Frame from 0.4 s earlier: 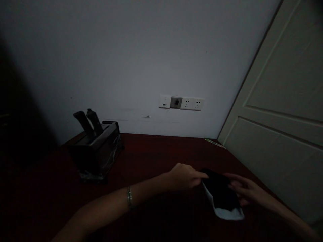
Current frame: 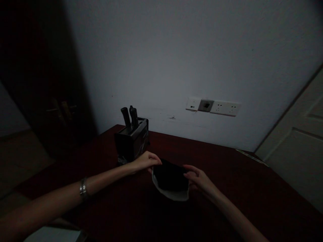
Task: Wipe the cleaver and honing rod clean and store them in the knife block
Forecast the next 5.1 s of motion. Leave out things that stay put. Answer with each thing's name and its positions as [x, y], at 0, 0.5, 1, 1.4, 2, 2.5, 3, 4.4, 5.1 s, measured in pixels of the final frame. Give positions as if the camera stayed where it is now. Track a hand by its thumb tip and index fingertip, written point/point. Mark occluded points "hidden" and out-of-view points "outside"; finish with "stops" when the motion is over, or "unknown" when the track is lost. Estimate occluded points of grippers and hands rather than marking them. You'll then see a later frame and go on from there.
black and white cloth: [171, 180] [113, 190] [114, 197] [113, 190] stops
left hand: [159, 164]/[162, 166] [102, 178]/[111, 175] [114, 181]/[118, 179] [169, 169]/[169, 165] [172, 156]/[171, 150] [172, 156]/[171, 150] [172, 156]/[170, 150] [128, 122]/[129, 118] [129, 122]/[130, 120]
right hand: [184, 174]/[183, 167] [132, 185]/[136, 177] [139, 178]/[142, 170] [189, 166]/[189, 160] [204, 165]/[205, 161] [205, 165]/[205, 161] [204, 166]/[205, 162] stops

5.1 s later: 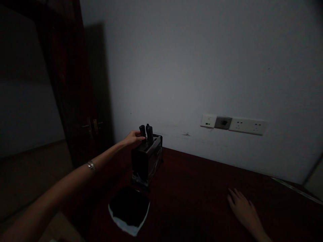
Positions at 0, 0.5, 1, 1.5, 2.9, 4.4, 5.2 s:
steel cleaver with black handle: [143, 137] [142, 132] [139, 123] [135, 114] [222, 156] [220, 174] [218, 185]
left hand: [146, 138]/[146, 137] [144, 128]/[145, 127] [142, 113]/[142, 112] [138, 98]/[139, 98] [236, 166]/[236, 160] [223, 216]/[236, 208] [133, 192]/[138, 192]
right hand: [229, 198]/[229, 191] [229, 198]/[229, 190] [229, 198]/[229, 190] [229, 198]/[229, 190] [233, 166]/[221, 175] [226, 175]/[219, 188] [228, 188]/[229, 201]

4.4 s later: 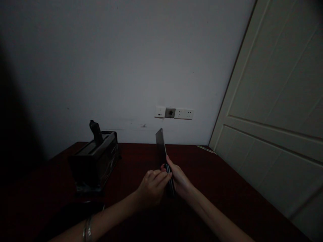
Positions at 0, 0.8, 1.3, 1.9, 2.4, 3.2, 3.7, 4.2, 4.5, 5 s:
black and white cloth: [71, 215] [71, 215] [86, 215] [118, 216] [156, 162] [161, 166] [160, 161] [157, 156] [158, 164] [155, 153]
steel cleaver with black handle: [165, 156] [164, 165] [165, 170] [162, 172] [163, 179] [167, 179] [166, 177] [164, 175] [168, 175] [165, 172]
left hand: [164, 187]/[172, 177] [74, 212]/[82, 207] unknown
right hand: [166, 155]/[162, 167] [170, 165]/[170, 174] [170, 170]/[170, 179] [168, 172]/[168, 183] [168, 174]/[165, 185] [170, 175]/[170, 186] [171, 177]/[168, 188] [171, 176]/[169, 187] stops

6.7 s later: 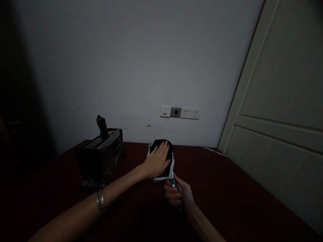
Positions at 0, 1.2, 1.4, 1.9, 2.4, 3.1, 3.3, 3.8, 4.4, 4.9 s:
black and white cloth: [161, 160] [162, 161] [159, 155] [158, 153] [153, 153] [151, 159] [149, 155] [150, 155] [160, 170] [154, 150]
steel cleaver with black handle: [169, 176] [173, 175] [167, 175] [165, 175] [165, 173] [167, 172] [165, 172] [163, 174] [170, 176] [162, 175]
left hand: [169, 160]/[169, 146] [169, 158]/[169, 143] [168, 156]/[168, 142] [167, 154]/[167, 140] [161, 154]/[161, 141] [157, 159]/[161, 145] [156, 157]/[158, 143] [157, 160]/[161, 145] [164, 172]/[170, 155] [159, 150]/[163, 144]

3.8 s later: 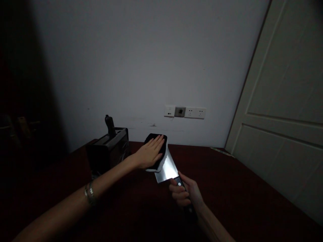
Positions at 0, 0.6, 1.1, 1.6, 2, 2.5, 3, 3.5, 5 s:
black and white cloth: [155, 152] [164, 167] [158, 148] [161, 143] [166, 158] [165, 161] [166, 160] [167, 154] [163, 158]
steel cleaver with black handle: [168, 170] [174, 172] [166, 170] [167, 168] [174, 168] [171, 165] [171, 168] [169, 172] [173, 170]
left hand: [162, 157]/[166, 143] [169, 168]/[174, 152] [164, 148]/[168, 142] [163, 144]/[166, 139] [174, 165]/[175, 160] [173, 167]/[173, 147] [176, 167]/[174, 144] [175, 158]/[174, 140] [170, 162]/[171, 146]

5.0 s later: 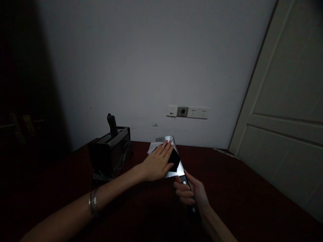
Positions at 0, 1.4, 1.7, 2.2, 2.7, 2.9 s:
black and white cloth: [165, 158] [161, 146] [165, 153] [172, 151] [165, 138] [165, 141]
left hand: [172, 162]/[173, 145] [167, 152]/[169, 138] [170, 163]/[176, 146] [181, 162]/[184, 144] [171, 142]/[173, 127] [171, 147]/[173, 131]

